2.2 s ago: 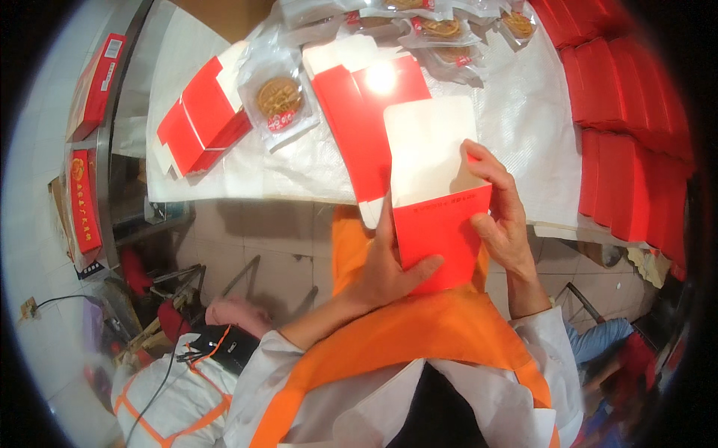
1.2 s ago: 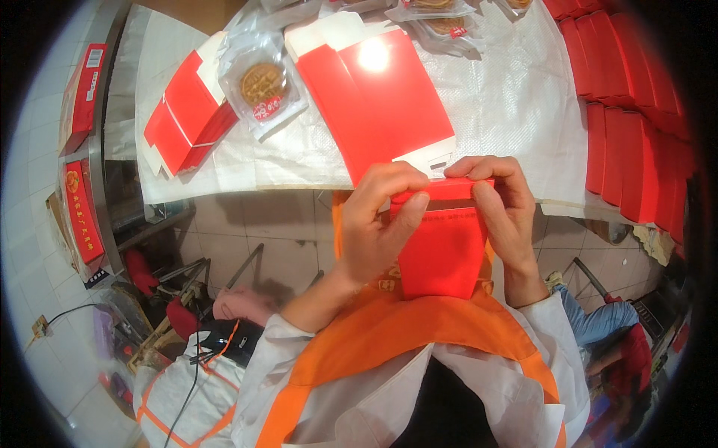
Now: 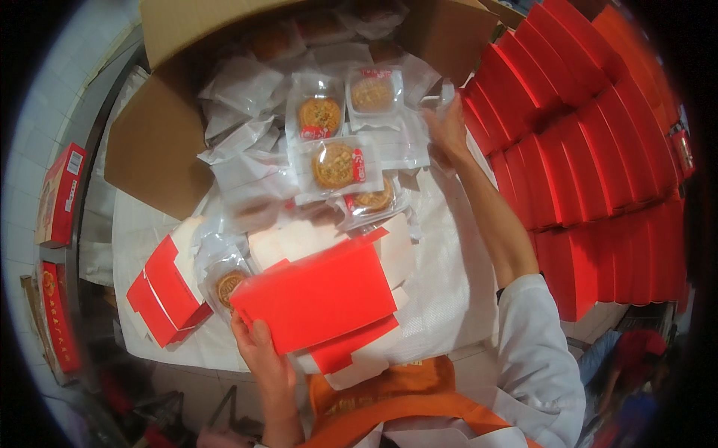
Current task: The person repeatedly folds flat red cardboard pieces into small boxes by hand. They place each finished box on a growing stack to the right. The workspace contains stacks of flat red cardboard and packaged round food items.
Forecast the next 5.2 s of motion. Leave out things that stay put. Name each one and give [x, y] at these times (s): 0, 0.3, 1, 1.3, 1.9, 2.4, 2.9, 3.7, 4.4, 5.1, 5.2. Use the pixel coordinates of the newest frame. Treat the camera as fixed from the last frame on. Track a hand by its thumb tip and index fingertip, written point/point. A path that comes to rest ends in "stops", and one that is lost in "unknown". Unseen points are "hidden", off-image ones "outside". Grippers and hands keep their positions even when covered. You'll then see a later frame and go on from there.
red cardboard box: [316, 295] [315, 296] [346, 363] [356, 360] [400, 349] [386, 404] [381, 404] [382, 401] [379, 401] [389, 404] [392, 403]
wrapped mooncake: [445, 106] [476, 115] [450, 353] [441, 348] hidden hidden hidden hidden hidden hidden hidden
left hand: [256, 317]/[243, 297] [253, 311]/[250, 293] [277, 322]/[284, 305] [286, 327]/[298, 308] [369, 379]/[347, 349] [376, 400]/[369, 387] [377, 415]/[358, 407] [373, 398]/[365, 382] [368, 395]/[366, 380] [382, 398]/[381, 389] [382, 396]/[382, 388]
right hand: [430, 109]/[457, 94] [491, 116]/[481, 109] [464, 361]/[452, 370] [461, 343]/[442, 348] [447, 351]/[460, 324] [407, 390]/[413, 388] [396, 395]/[402, 385] [400, 380]/[393, 372] [402, 379]/[391, 376] [417, 398]/[403, 384] [418, 398]/[404, 382]

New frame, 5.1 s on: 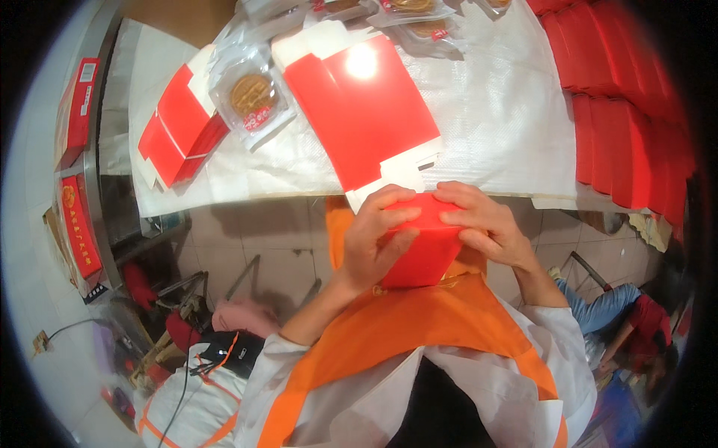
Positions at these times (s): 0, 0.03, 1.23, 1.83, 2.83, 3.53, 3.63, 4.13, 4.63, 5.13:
red cardboard box: [362, 112] [362, 112] [362, 112] [359, 108] [436, 135] [400, 152] [397, 173] [413, 208] [417, 217] [421, 225]
left hand: [415, 227]/[416, 212] [415, 225]/[417, 211] [339, 165]/[343, 151] [353, 122]/[302, 111] [376, 146]/[390, 137] [402, 170]/[382, 149] [409, 192]/[370, 157] [422, 237]/[381, 178] [400, 231]/[393, 201] [390, 198]/[353, 143]
right hand: [458, 236]/[444, 211] [459, 235]/[446, 207] [601, 164]/[595, 142] [391, 162]/[388, 110] [492, 177]/[450, 158] [429, 259]/[409, 241] [461, 283]/[439, 267] [437, 225]/[432, 187] [439, 209]/[442, 196] [451, 180]/[468, 122]

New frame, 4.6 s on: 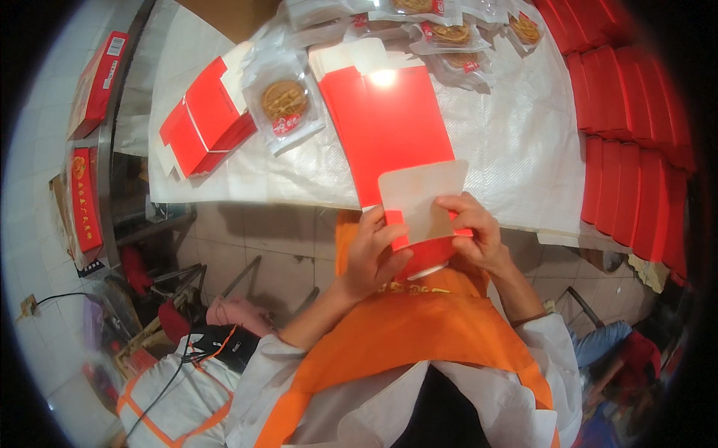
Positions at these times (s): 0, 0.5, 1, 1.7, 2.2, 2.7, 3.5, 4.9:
red cardboard box: [427, 241] [431, 249] [429, 241] [429, 242] [426, 241] [431, 242] [386, 133] [394, 145]
wrapped mooncake: [524, 29] [524, 29] [524, 29] [524, 29] [524, 29] [524, 29] [515, 31] [478, 154]
left hand: [410, 252]/[407, 223] [405, 220]/[375, 163] [417, 235]/[408, 209] [404, 217]/[416, 203] [407, 214]/[418, 195] [414, 219]/[414, 211] [295, 142]/[296, 133] [316, 154]/[314, 141]
right hand: [448, 235]/[453, 223] [463, 209]/[485, 155] [449, 225]/[453, 206] [461, 209]/[444, 202] [456, 203]/[439, 197] [458, 216]/[440, 213] [504, 37]/[519, 9] [500, 129]/[485, 108]

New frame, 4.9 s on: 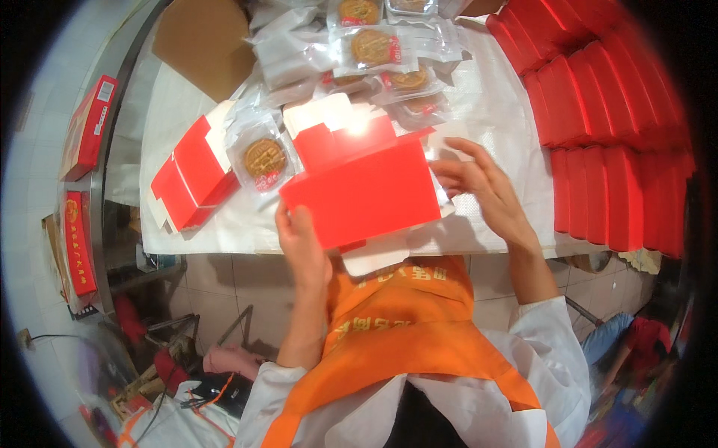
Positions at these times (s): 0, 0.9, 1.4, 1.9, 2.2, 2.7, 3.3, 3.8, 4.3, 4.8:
red cardboard box: [363, 195] [413, 298] [408, 296] [406, 299] [405, 297] [428, 296] hidden hidden hidden hidden
red cardboard box: [344, 143] [344, 143] [344, 143] [344, 143] [344, 143] [344, 143] [344, 143] [352, 173] [359, 177] [430, 199]
left hand: [297, 206]/[295, 194] [398, 281]/[395, 254] [397, 285]/[382, 266] [391, 268]/[392, 257] [387, 271]/[389, 262] [398, 271]/[403, 265] [354, 227]/[365, 219] [349, 199]/[309, 180] [315, 189]/[328, 176] [385, 221]/[392, 209]
right hand: [461, 166]/[447, 148] [432, 274]/[439, 268] [427, 275]/[448, 253] [428, 257]/[424, 252] [427, 260]/[421, 258] [440, 285]/[442, 265] [619, 277]/[615, 270] [371, 233]/[367, 191] [444, 235]/[435, 219] [466, 244]/[439, 224]

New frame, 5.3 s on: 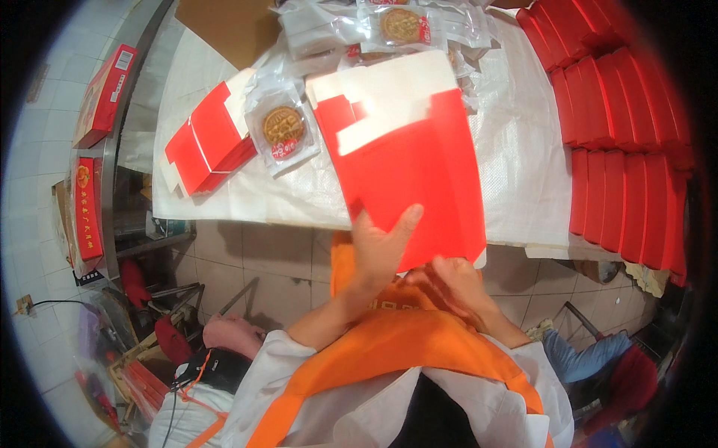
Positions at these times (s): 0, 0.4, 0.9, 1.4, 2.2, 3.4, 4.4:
red cardboard box: [415, 190] [444, 257] [422, 283] [425, 275] [419, 280] [356, 149] [426, 279]
wrapped mooncake: [401, 26] [401, 26] [401, 26] [401, 26] [401, 26] [452, 90] hidden
left hand: [420, 209]/[404, 188] [434, 282]/[397, 217] [403, 251]/[390, 236] [411, 258]/[407, 235] [425, 267]/[408, 245] [289, 175]/[291, 161] [408, 273]/[392, 220]
right hand: [426, 264]/[414, 258] [476, 235]/[486, 185] [451, 248]/[463, 225] [450, 251]/[458, 230] [445, 257]/[441, 256] [465, 86]/[467, 64] [447, 263]/[437, 241]

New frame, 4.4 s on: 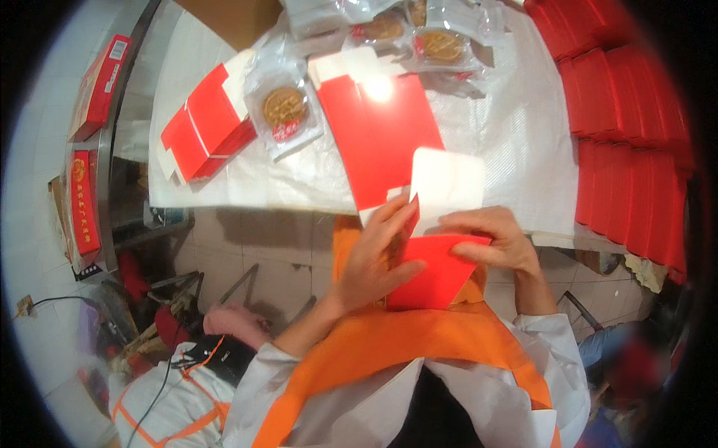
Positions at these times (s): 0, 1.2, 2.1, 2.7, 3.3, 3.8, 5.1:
red cardboard box: [434, 267] [419, 265] [420, 265] [677, 252] hidden hidden hidden
red cardboard box: [378, 134] [378, 134] [378, 134] [378, 134] [378, 134] [387, 143] [410, 190]
left hand: [416, 260]/[400, 205] [414, 249]/[408, 226] [405, 248]/[409, 239] [426, 200]/[438, 188] [355, 168]/[317, 145] [366, 149]/[359, 137] [421, 218]/[399, 189]
right hand: [456, 250]/[446, 227] [443, 239]/[445, 226] [445, 255]/[441, 247] [670, 313]/[670, 293] [470, 202]/[478, 165] [424, 198]/[414, 170] [442, 294]/[428, 279]

